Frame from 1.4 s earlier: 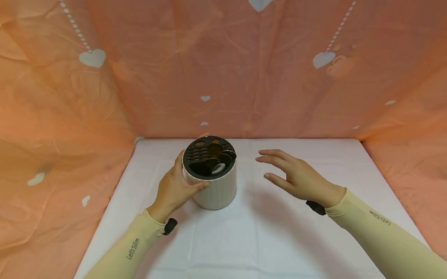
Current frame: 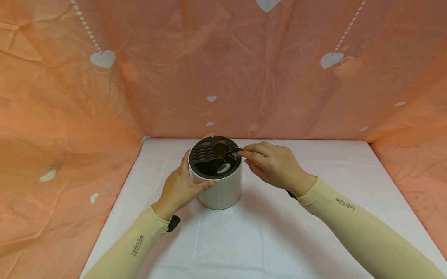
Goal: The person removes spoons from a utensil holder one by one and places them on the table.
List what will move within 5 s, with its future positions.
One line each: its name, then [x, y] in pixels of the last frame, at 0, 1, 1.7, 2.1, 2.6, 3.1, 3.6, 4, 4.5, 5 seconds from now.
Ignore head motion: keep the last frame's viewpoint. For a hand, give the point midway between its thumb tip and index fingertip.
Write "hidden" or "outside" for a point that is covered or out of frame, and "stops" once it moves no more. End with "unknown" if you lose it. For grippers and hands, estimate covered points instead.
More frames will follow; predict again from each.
slim rose-gold spoon: [235, 152] [282, 151] [275, 179] [263, 183] [260, 183] [260, 186] stops
right hand: [241, 156] [295, 124] [273, 156] [260, 160] [257, 162] [256, 168] [256, 169] [257, 170] [263, 167] [269, 161]

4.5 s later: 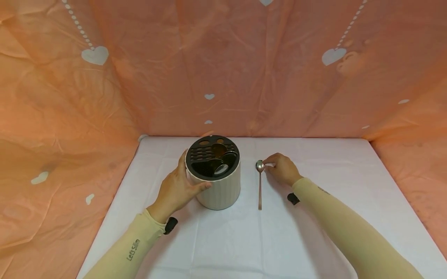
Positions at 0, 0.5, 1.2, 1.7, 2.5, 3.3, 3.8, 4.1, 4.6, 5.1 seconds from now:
spoon with patterned white handle: hidden hidden hidden hidden hidden [232, 154] [233, 153] [235, 148] [238, 146] [256, 133]
right hand: [262, 166] [269, 160] [251, 158] [238, 158] [233, 159] [233, 159] [235, 157] [239, 147] [249, 127] [274, 105]

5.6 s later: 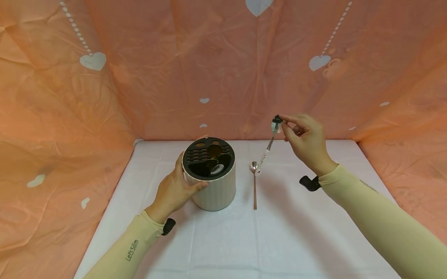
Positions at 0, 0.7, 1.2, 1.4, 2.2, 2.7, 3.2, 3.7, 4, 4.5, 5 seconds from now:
spoon with patterned white handle: [269, 145] [279, 176] [280, 182] [277, 183] [269, 183] stops
right hand: [279, 121] [280, 152] [276, 160] [273, 162] [266, 164] [265, 165] [264, 167] [264, 166] [264, 167] [266, 166] [271, 159]

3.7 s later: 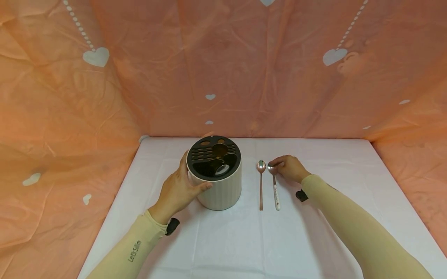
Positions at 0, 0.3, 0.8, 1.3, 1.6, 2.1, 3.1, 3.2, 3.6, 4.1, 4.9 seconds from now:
spoon with plain white handle: hidden hidden hidden hidden hidden hidden hidden hidden [231, 159] [232, 152] [245, 144]
right hand: [271, 166] [271, 167] [274, 166] [279, 159] [276, 158] [264, 157] [234, 162] [232, 163] [230, 162] [234, 149] [258, 121]

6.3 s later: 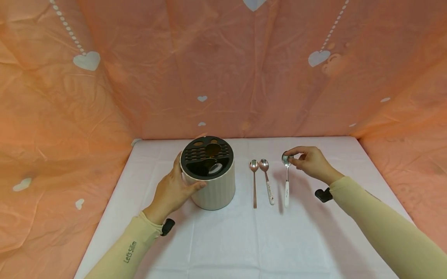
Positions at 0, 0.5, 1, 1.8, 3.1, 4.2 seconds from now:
spoon with plain white handle: [287, 179] [283, 182] [281, 181] [278, 180] [278, 179] [278, 189]
right hand: [284, 160] [278, 162] [275, 163] [273, 165] [273, 164] [281, 161]

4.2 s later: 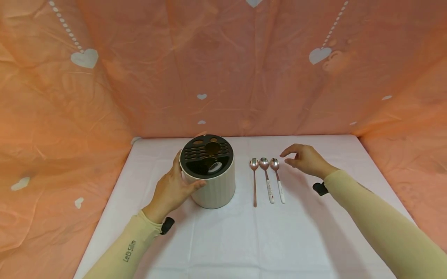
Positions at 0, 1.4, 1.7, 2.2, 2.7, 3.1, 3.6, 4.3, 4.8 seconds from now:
long gold spoon: [212, 148] [212, 148] [212, 148] [212, 149] [212, 148] [215, 146] [217, 141] [265, 125] [282, 161]
right hand: [282, 159] [233, 154] [225, 153] [215, 152] [213, 150] [215, 144] [224, 124] [275, 95] [287, 132]

